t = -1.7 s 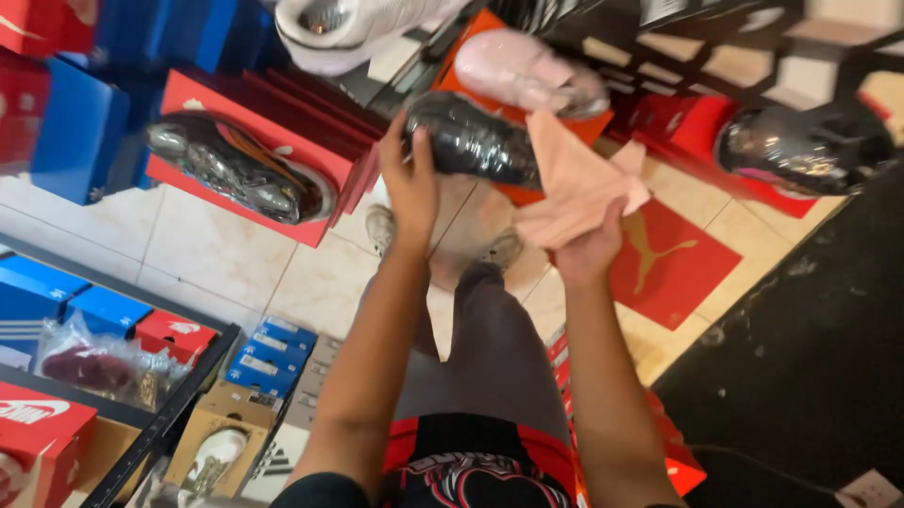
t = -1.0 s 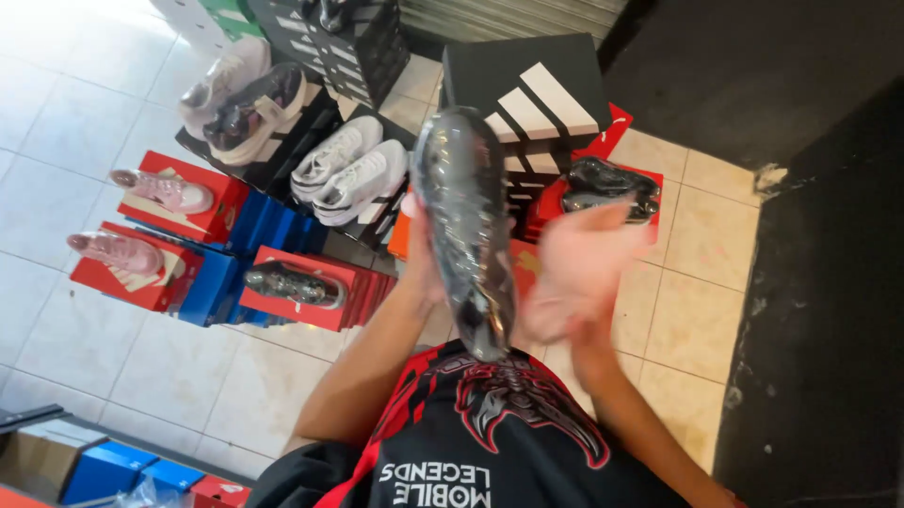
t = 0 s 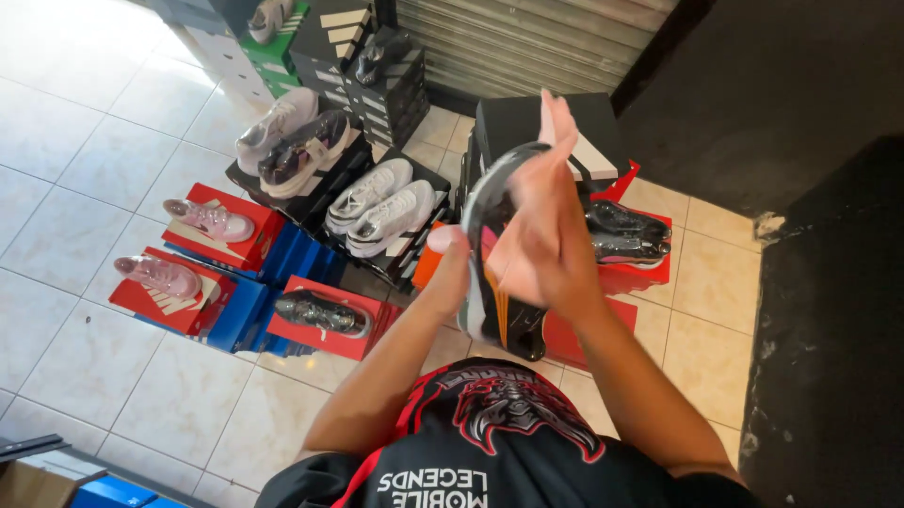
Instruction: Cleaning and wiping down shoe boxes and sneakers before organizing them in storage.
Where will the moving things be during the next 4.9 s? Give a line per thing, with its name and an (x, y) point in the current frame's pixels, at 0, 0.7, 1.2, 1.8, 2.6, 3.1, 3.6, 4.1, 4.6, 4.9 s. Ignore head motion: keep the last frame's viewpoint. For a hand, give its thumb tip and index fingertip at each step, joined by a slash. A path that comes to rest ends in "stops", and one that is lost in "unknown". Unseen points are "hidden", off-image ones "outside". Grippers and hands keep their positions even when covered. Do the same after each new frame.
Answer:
black plastic-wrapped sneaker with orange stripe: (497, 261) (512, 271) (520, 201) (504, 254) (485, 263) (497, 247) (487, 262) (481, 231) (460, 208) (465, 211)
pink cleaning cloth: (537, 205) (558, 171) (470, 248) (547, 184) (556, 198) (471, 229) (532, 199) (508, 196) (448, 269) (448, 275)
left hand: (457, 213)/(502, 242) (493, 269)/(505, 236) (480, 249)/(491, 231) (470, 251)/(485, 204) (447, 251)/(477, 211) (436, 248)/(475, 225) (435, 250)/(481, 242) (447, 233)/(451, 183) (450, 231)/(462, 212) (437, 221)/(454, 206)
right hand: (515, 251)/(542, 181) (522, 249)/(552, 180) (484, 289)/(468, 234) (536, 217)/(538, 182) (510, 225)/(521, 175) (475, 271)/(464, 218) (523, 228)/(529, 161) (500, 236)/(529, 175) (460, 296)/(425, 260) (454, 314)/(426, 271)

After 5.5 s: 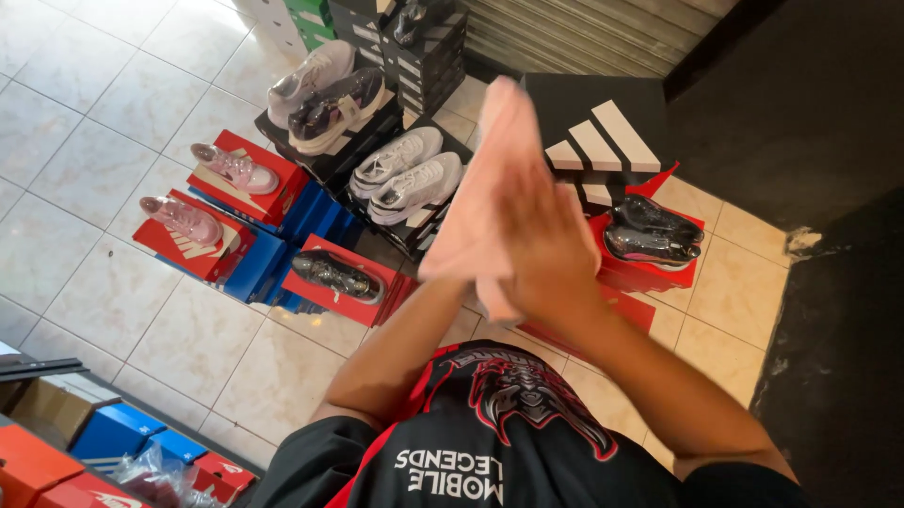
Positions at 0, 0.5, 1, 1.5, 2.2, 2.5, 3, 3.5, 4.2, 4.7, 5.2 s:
black plastic-wrapped sneaker with orange stripe: (493, 173) (491, 160) (470, 160) (455, 162) (484, 188) (524, 168) (501, 200) (500, 230) (500, 234) (525, 270) (523, 257)
pink cleaning cloth: (497, 205) (480, 249) (473, 255) (503, 244) (575, 255) (599, 257) (599, 262) (553, 286) (547, 292) (556, 224) (575, 231)
left hand: (461, 164)/(492, 154) (449, 144)/(474, 138) (434, 147)/(437, 141) (412, 157)/(420, 147) (449, 183)/(454, 164) (460, 187)/(481, 149) (470, 207)/(504, 179) (476, 213)/(498, 196) (466, 230)/(482, 225) (511, 261)/(508, 220) (504, 253)/(506, 212)
right hand: (500, 262)/(494, 194) (496, 290)/(476, 236) (487, 296)/(473, 247) (510, 284)/(506, 239) (584, 278)/(569, 255) (605, 266)/(593, 247) (562, 205)/(571, 172) (539, 304)/(534, 272) (521, 282)/(522, 247) (537, 250)/(551, 193) (543, 234)/(555, 196)

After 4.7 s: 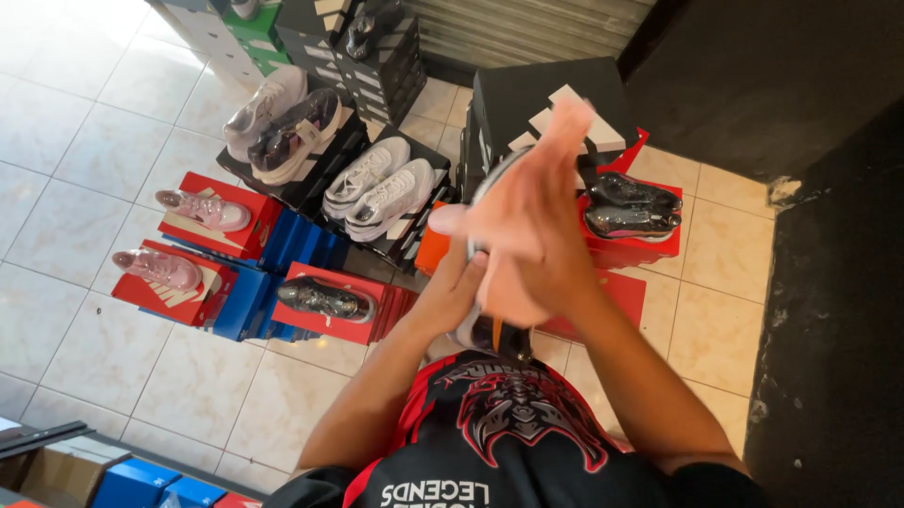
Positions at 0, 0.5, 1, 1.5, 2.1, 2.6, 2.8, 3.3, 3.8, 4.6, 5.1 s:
black plastic-wrapped sneaker with orange stripe: (497, 261) (493, 248) (489, 218) (489, 239) (495, 240) (488, 246) (487, 245) (483, 252) (459, 223) (469, 219) (470, 236)
pink cleaning cloth: (520, 212) (542, 216) (478, 239) (531, 217) (492, 205) (540, 208) (472, 224) (519, 198) (524, 215) (467, 203) (464, 229)
left hand: (482, 254)/(475, 212) (472, 247)/(471, 204) (473, 240)/(460, 195) (470, 237)/(462, 196) (469, 255)/(463, 215) (469, 243)/(463, 200) (468, 249)/(465, 207) (459, 247)/(457, 210) (424, 216)/(417, 189) (431, 216)/(424, 196) (437, 214)/(457, 201)
right hand: (504, 241)/(511, 181) (509, 223)/(518, 181) (488, 280)/(471, 221) (511, 228)/(524, 176) (476, 244)/(476, 190) (513, 200)/(512, 175) (471, 268)/(455, 207) (515, 218)/(513, 164) (497, 212)/(506, 202) (472, 215)/(463, 156) (442, 263)/(431, 206)

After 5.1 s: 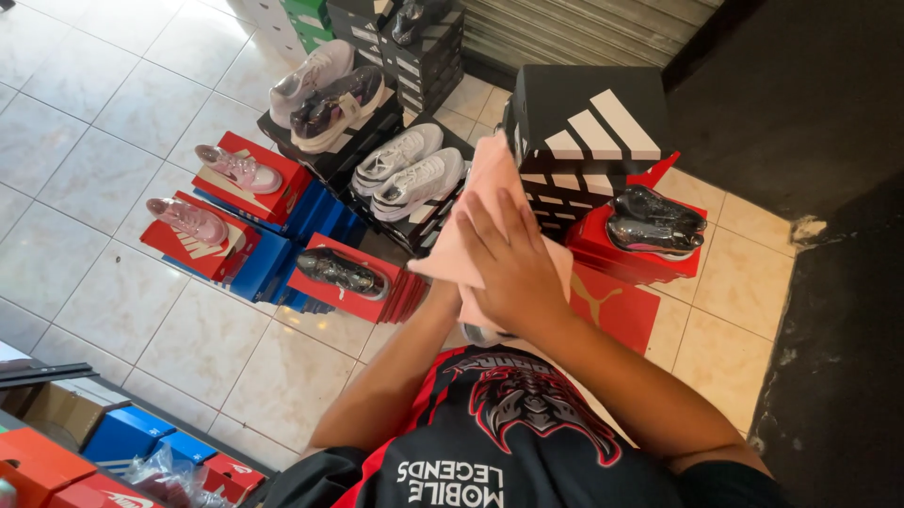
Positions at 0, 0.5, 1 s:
black plastic-wrapped sneaker with orange stripe: (492, 240) (485, 182) (461, 196)
pink cleaning cloth: (487, 233) (488, 238) (489, 269)
left hand: (460, 216)/(481, 204) (453, 216)/(484, 211) (414, 192)/(446, 175)
right hand: (463, 266)/(455, 209) (464, 289)/(461, 224) (479, 330)/(473, 269)

